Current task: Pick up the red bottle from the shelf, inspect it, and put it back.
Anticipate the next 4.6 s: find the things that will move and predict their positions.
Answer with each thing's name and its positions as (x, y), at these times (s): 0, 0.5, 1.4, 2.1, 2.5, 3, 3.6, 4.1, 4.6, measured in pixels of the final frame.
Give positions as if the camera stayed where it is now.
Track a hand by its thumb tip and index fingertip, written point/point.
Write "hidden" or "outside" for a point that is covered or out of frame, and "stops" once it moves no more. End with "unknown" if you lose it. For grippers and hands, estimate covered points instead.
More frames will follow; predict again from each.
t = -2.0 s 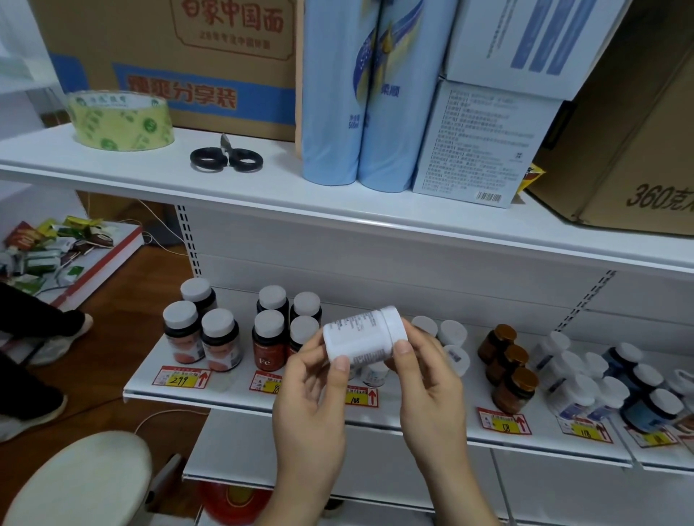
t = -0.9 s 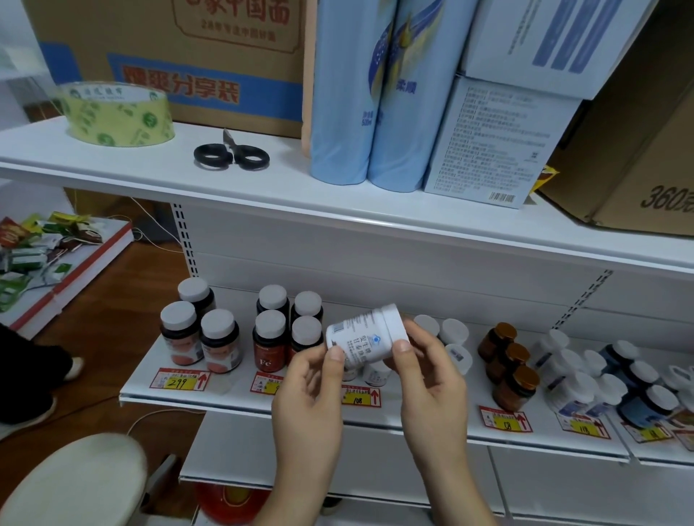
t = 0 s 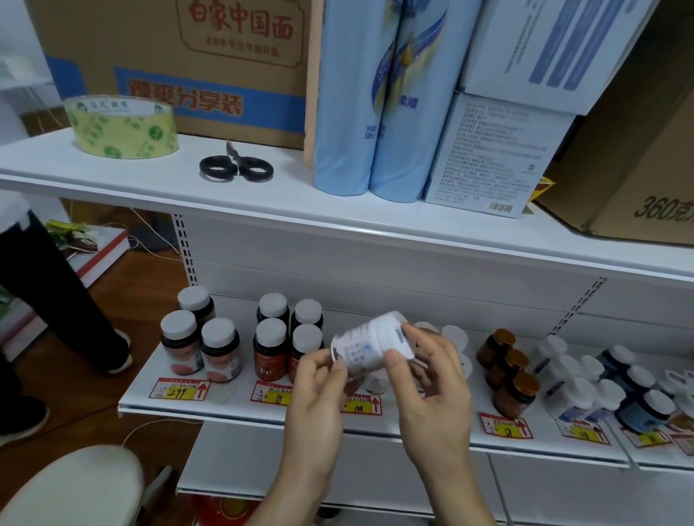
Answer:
white bottle with blue-grey label: (371, 343) (365, 339) (355, 311) (349, 325) (353, 329) stops
white bottle with blue-grey label: hidden hidden hidden hidden (374, 330) (378, 335) (389, 330) (399, 347) (400, 349)
left hand: (340, 364)/(348, 354) (365, 361)/(331, 317) (350, 410)/(349, 385) (341, 421)/(339, 413) (340, 419)/(340, 407) (343, 421)/(344, 402) (372, 358)/(380, 354) (377, 367)/(370, 349) (377, 374)/(368, 352)
right hand: (390, 347)/(400, 327) (400, 348)/(378, 348) (362, 317)/(360, 306) (349, 333)/(352, 331) (369, 322)/(363, 315) (375, 334)/(381, 329) (410, 316)/(408, 307) (441, 341)/(433, 333) (439, 356)/(431, 333)

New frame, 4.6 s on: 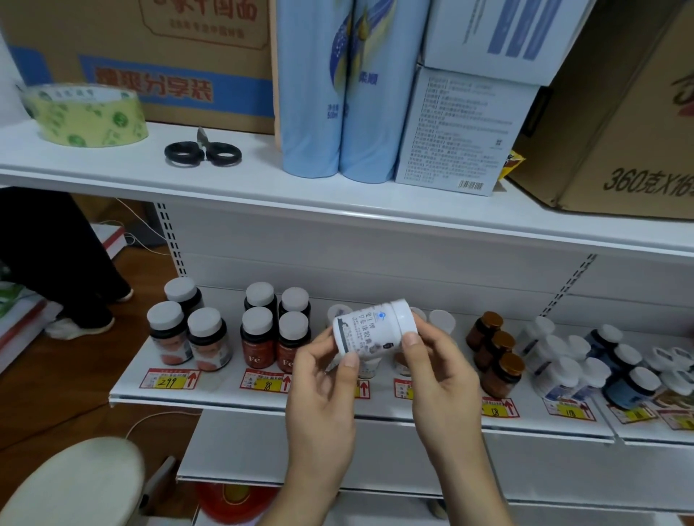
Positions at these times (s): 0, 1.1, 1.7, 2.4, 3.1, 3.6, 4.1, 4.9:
white bottle with blue-grey label: (374, 330) (358, 318) (354, 319) (358, 323) (359, 321) (351, 318) (356, 321) (357, 319)
left hand: (351, 354)/(343, 334) (326, 327)/(331, 322) (330, 332)/(330, 323) (333, 341)/(332, 321) (330, 345)/(329, 317) (315, 320)/(326, 333) (321, 322)/(345, 320) (328, 327)/(331, 329)
right hand: (412, 335)/(405, 313) (394, 324)/(392, 306) (391, 326)/(387, 309) (383, 315)/(385, 316) (376, 311)/(386, 309) (386, 319)/(380, 301) (357, 338)/(388, 306) (391, 327)/(388, 316)

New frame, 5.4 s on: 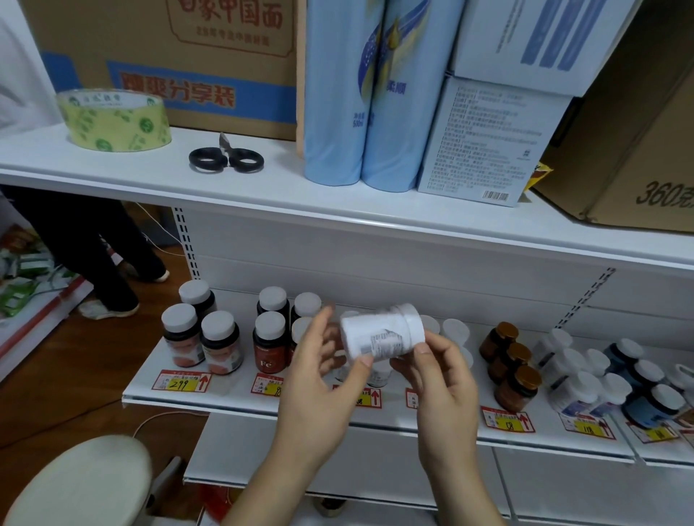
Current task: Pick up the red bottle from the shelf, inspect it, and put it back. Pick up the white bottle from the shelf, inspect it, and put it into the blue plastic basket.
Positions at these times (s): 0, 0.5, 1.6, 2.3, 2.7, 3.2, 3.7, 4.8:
white bottle with blue-grey label: (382, 334) (380, 351) (404, 375) outside hidden hidden hidden outside
left hand: (366, 357)/(336, 304) (375, 387)/(366, 343) (382, 401)/(362, 355) outside unknown
right hand: (418, 345)/(411, 331) (392, 371)/(392, 346) (431, 391)/(440, 359) outside unknown

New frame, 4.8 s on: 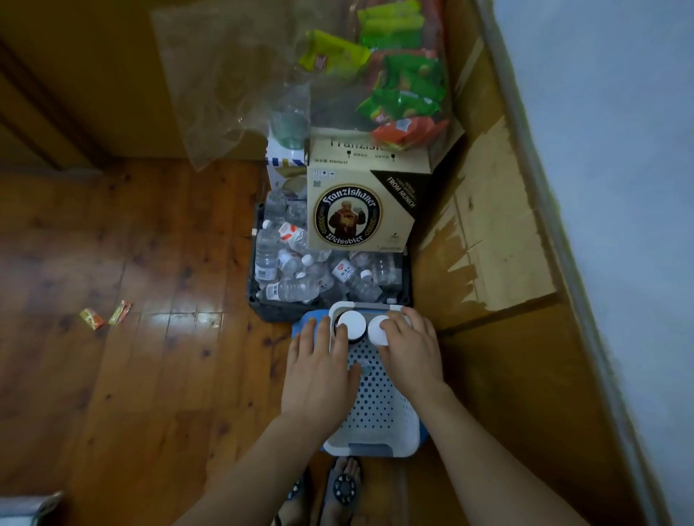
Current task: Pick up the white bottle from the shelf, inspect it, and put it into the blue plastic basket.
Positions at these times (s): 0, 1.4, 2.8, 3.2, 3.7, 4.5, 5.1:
white bottle with blue-grey label: (381, 331) outside hidden hidden hidden hidden hidden
left hand: (359, 359)/(340, 321) (196, 444)/(131, 314) unknown
right hand: (385, 355)/(387, 333) (270, 392)/(316, 201) unknown

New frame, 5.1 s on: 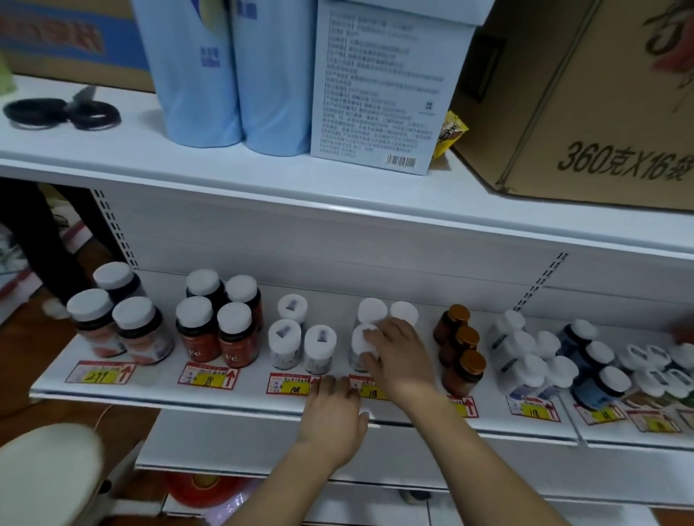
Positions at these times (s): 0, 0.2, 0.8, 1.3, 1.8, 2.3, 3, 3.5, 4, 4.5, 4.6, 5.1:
white bottle with gold label: (363, 347) (382, 334) (405, 341) (421, 351) (402, 342) (384, 340) (392, 333) (388, 327) (387, 332) (400, 337) (402, 337) (396, 327)
left hand: (364, 407)/(351, 391) (363, 382)/(356, 374) (376, 365)/(373, 353) (397, 379)/(386, 354) (368, 357)/(369, 342) (349, 352)/(355, 341) (358, 344)/(363, 335) (362, 342)/(357, 326) (345, 331)/(361, 334) (363, 339)/(384, 346) (365, 340)/(378, 348) (396, 343)/(366, 309)
right hand: (368, 362)/(372, 343) (380, 338)/(383, 317) (436, 357)/(434, 331) (459, 366)/(453, 338) (435, 355)/(433, 328) (420, 355)/(421, 331) (424, 345)/(425, 322) (417, 347)/(418, 325) (407, 353)/(426, 320) (401, 359)/(432, 322) (410, 353)/(427, 326) (425, 343)/(411, 334)

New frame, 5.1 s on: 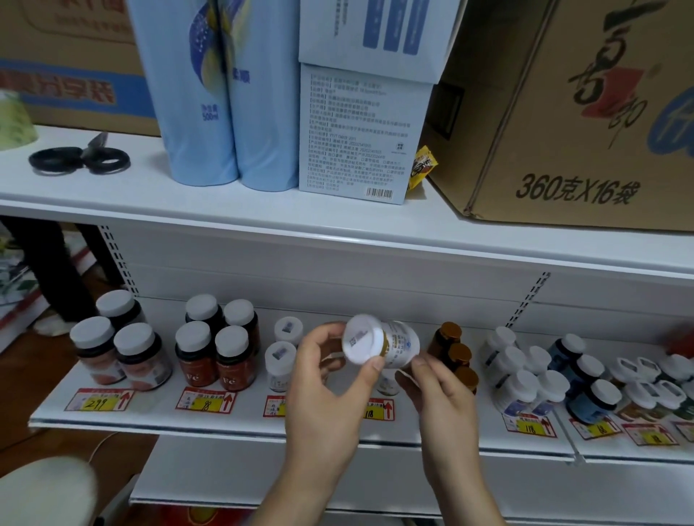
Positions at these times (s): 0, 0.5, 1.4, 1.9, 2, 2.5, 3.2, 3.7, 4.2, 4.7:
white bottle with gold label: (381, 343) (385, 351) (364, 356) (363, 365) (365, 362) (365, 362) (365, 362) hidden hidden hidden
white bottle with gold label: (388, 382) (388, 382) hidden hidden hidden (393, 364) (413, 352) (414, 352) (405, 351) (401, 341)
left hand: (383, 358)/(353, 327) (372, 383)/(360, 332) (369, 422)/(360, 390) (346, 472)/(347, 453) (347, 472)/(346, 450) (353, 436)/(350, 420) (386, 379)/(392, 367) (391, 376)/(386, 364) (375, 363)/(376, 358) (378, 353)/(380, 350)
right hand: (414, 359)/(399, 350) (422, 355)/(416, 338) (370, 368)/(370, 350) (373, 377)/(372, 366) (374, 376)/(372, 365) (392, 376)/(397, 361) (427, 349)/(427, 330) (448, 360)/(442, 342) (440, 356)/(431, 336) (434, 347)/(429, 323)

